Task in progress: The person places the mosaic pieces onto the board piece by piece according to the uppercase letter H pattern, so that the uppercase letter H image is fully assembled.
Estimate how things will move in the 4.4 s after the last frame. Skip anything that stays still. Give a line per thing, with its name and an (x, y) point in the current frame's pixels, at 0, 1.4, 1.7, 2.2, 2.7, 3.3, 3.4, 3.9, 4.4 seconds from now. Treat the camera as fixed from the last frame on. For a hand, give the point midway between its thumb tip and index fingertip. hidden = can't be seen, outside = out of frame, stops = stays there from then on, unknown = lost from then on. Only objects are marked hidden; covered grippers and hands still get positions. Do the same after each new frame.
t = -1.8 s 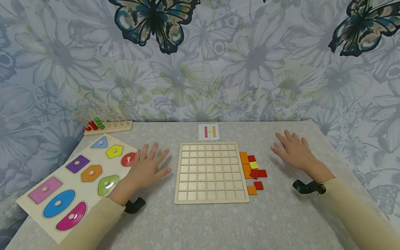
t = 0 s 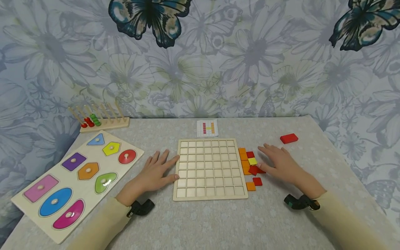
red square mosaic tile: (253, 170) (253, 169) (254, 169) (253, 169) (250, 157) (234, 148) (231, 146) (215, 142) (205, 140)
right hand: (253, 157) (249, 172) (249, 172) (249, 171) (245, 158) (230, 149) (227, 148) (210, 143) (200, 141)

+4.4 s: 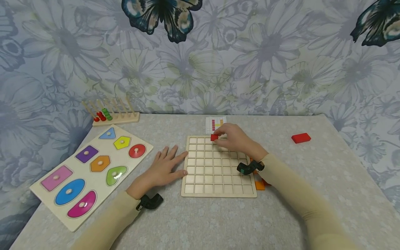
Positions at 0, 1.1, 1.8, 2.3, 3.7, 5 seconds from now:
red square mosaic tile: (214, 138) (210, 142) (208, 146) stops
right hand: (209, 138) (205, 144) (203, 145) (203, 146) (249, 145) (255, 151)

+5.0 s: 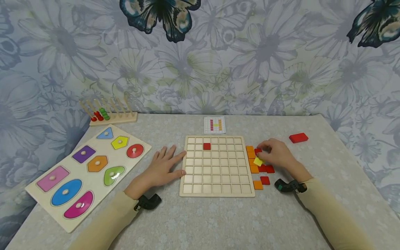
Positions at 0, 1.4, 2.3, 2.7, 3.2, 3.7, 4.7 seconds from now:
red square mosaic tile: (258, 151) (259, 149) (223, 143) (215, 144) (213, 145) (212, 147) (208, 152)
right hand: (253, 151) (255, 150) (218, 144) (209, 145) (208, 146) (207, 147) (202, 154)

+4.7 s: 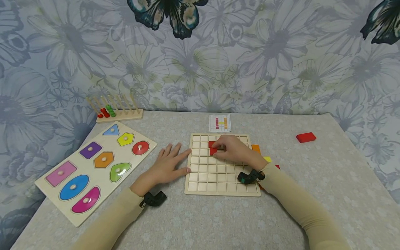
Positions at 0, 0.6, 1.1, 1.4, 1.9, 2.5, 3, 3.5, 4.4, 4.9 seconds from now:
red square mosaic tile: (277, 167) (277, 167) (277, 167) (277, 167) (277, 167) (275, 167) (275, 167) (276, 166) (256, 150) (232, 145)
right hand: (208, 152) (207, 153) (206, 152) (215, 151) (259, 160) (271, 169) (271, 169) (272, 168) (252, 153) (228, 148)

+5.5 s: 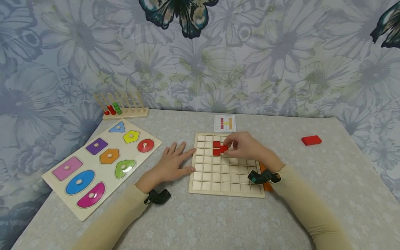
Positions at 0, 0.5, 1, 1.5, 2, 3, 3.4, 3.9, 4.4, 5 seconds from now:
red square mosaic tile: (224, 149) (224, 150) (222, 150) (220, 156) (218, 158) stops
right hand: (219, 150) (218, 151) (217, 152) (214, 157) (213, 160) (214, 158) (234, 155) (261, 165) (268, 171) (268, 172)

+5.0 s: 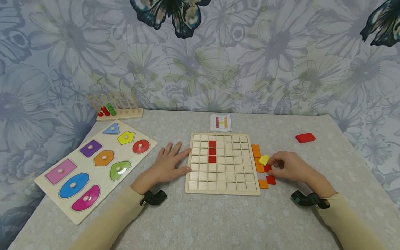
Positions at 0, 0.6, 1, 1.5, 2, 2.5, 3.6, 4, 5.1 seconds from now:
red square mosaic tile: (267, 168) (267, 167) (267, 166) (268, 166) (267, 167) (270, 166) (240, 151) (223, 148) (221, 153)
right hand: (263, 171) (264, 170) (264, 169) (265, 168) (263, 169) (263, 168) (235, 153) (218, 150) (215, 155)

